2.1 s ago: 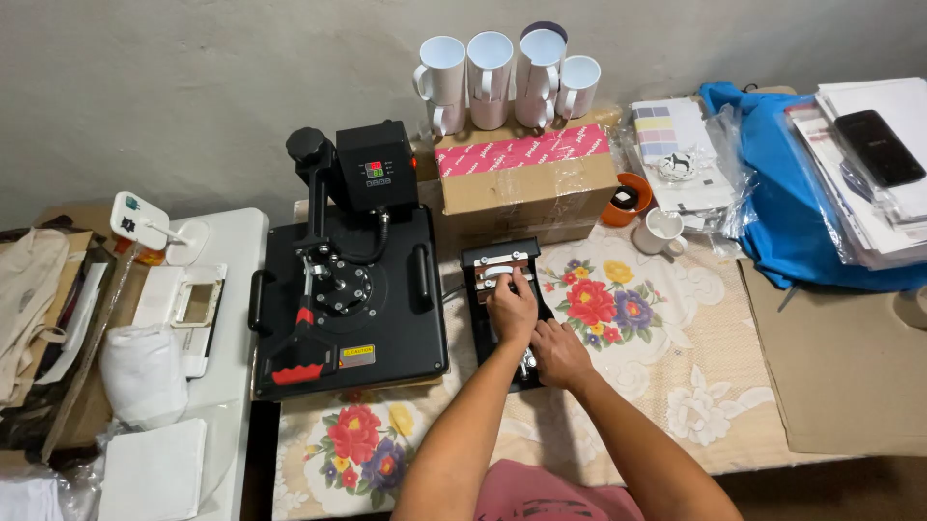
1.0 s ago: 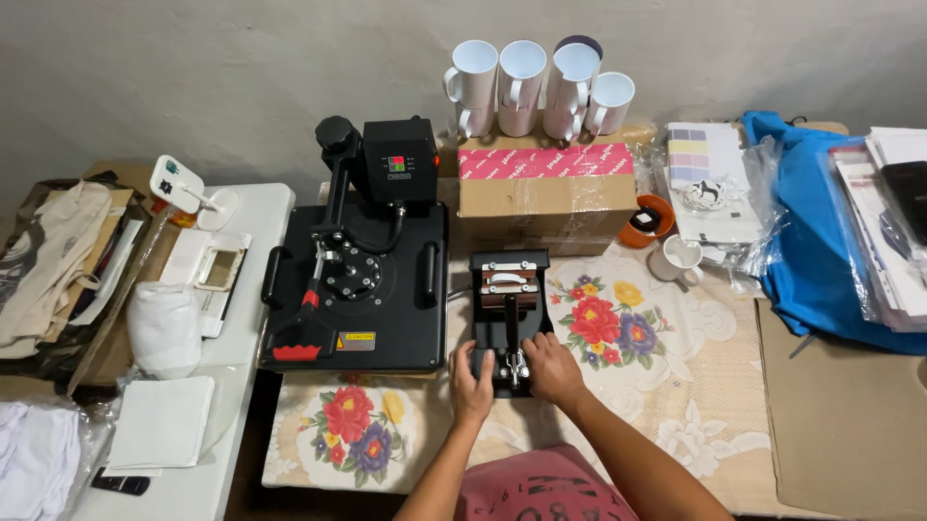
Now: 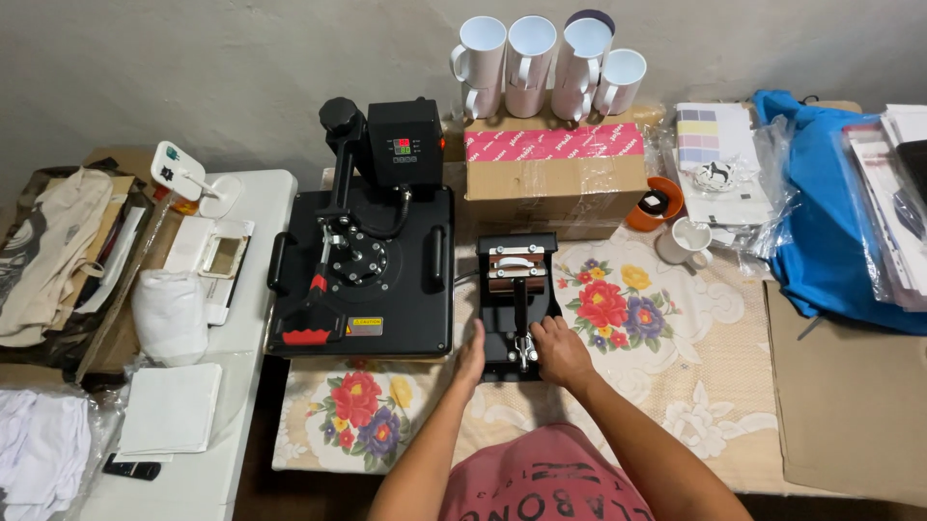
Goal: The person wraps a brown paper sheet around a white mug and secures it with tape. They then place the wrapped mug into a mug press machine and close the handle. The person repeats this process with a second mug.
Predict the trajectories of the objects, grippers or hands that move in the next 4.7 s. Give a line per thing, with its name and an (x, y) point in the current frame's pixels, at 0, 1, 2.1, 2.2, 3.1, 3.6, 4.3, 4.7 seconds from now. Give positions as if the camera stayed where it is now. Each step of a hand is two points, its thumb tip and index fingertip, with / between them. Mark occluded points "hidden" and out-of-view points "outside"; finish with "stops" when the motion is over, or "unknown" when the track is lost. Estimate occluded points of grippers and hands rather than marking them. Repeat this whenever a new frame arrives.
left hand: (478, 315)/(479, 333) (463, 297)/(473, 320) (460, 298)/(470, 322) (459, 301)/(469, 320) (471, 298)/(474, 324) (467, 298)/(470, 316) (475, 292)/(474, 326) (475, 293)/(474, 327)

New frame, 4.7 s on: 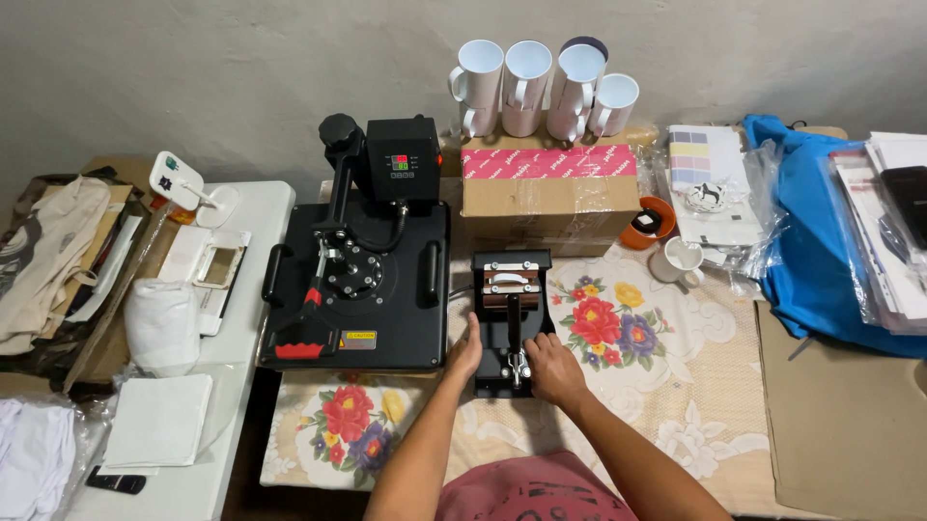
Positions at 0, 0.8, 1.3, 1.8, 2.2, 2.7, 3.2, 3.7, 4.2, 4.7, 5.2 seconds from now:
left hand: (473, 310)/(471, 343) (470, 303)/(473, 332) (473, 309)/(470, 333) (477, 326)/(476, 358) (474, 335)/(477, 363) (467, 331)/(470, 367) (463, 351)/(470, 364) (464, 342)/(470, 371) (466, 340)/(472, 373) (471, 339)/(472, 373) (459, 335)/(466, 367)

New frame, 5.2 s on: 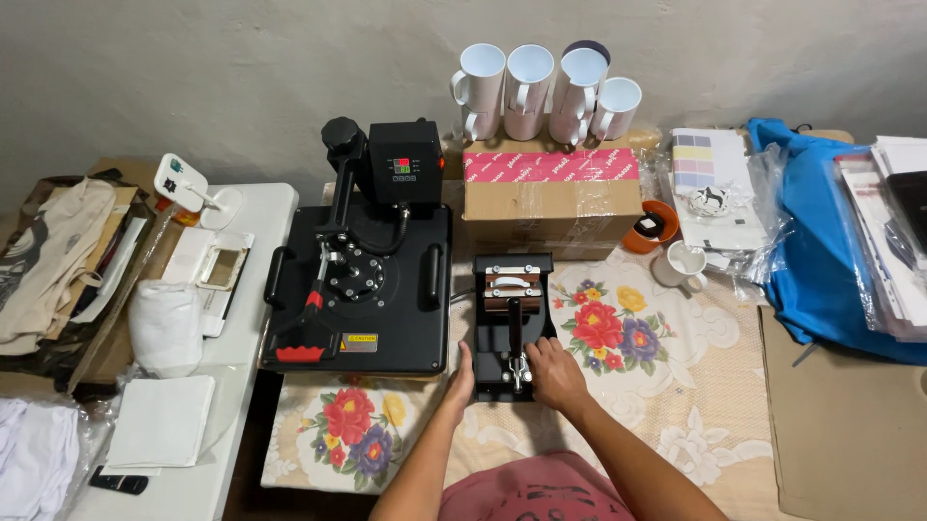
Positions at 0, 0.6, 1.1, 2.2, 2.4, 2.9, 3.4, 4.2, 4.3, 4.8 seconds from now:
left hand: (462, 337)/(468, 369) (461, 336)/(470, 370) (452, 355)/(465, 364) (527, 306)/(508, 301) (533, 290)/(532, 311) (523, 285)/(529, 299) (523, 286)/(529, 296) (524, 287)/(528, 307) stops

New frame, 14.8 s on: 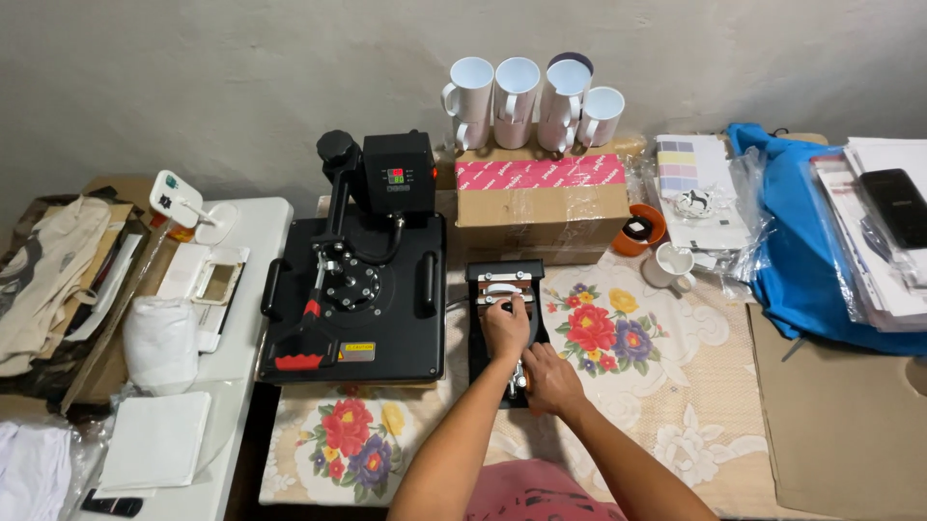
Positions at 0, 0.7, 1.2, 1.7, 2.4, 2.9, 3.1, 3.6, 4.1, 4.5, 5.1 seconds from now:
black mug press lever handle: (508, 327) (509, 327) (510, 327) (511, 327) (508, 327) (507, 325) (506, 327) (518, 411) (521, 431) stops
orange cloth: hidden (535, 399) (539, 397) hidden hidden hidden (537, 360) (552, 366) (521, 303) (512, 309) (523, 303)
white mug wrapped in paper: (504, 288) (504, 288) (504, 288) (504, 288) (504, 288) (504, 288) (504, 288) (504, 288) (504, 288) (503, 298) (527, 298)
left hand: (515, 291)/(517, 315) (515, 292)/(519, 316) (517, 293)/(520, 315) (518, 293)/(522, 314) (523, 294)/(527, 321) (518, 296)/(522, 308) (519, 298)/(521, 309) (530, 436)/(530, 448) (534, 467)/(537, 453) (527, 476)/(525, 472) (528, 469)/(524, 471)
right hand: (530, 385)/(527, 365) (532, 392)/(523, 354) (531, 379)/(527, 365) (530, 378)/(527, 363) (528, 375)/(525, 362) (526, 370)/(524, 352) (526, 377)/(522, 353) (555, 367)/(561, 352) (511, 292)/(522, 275) (516, 313)/(503, 297) (533, 302)/(527, 291)

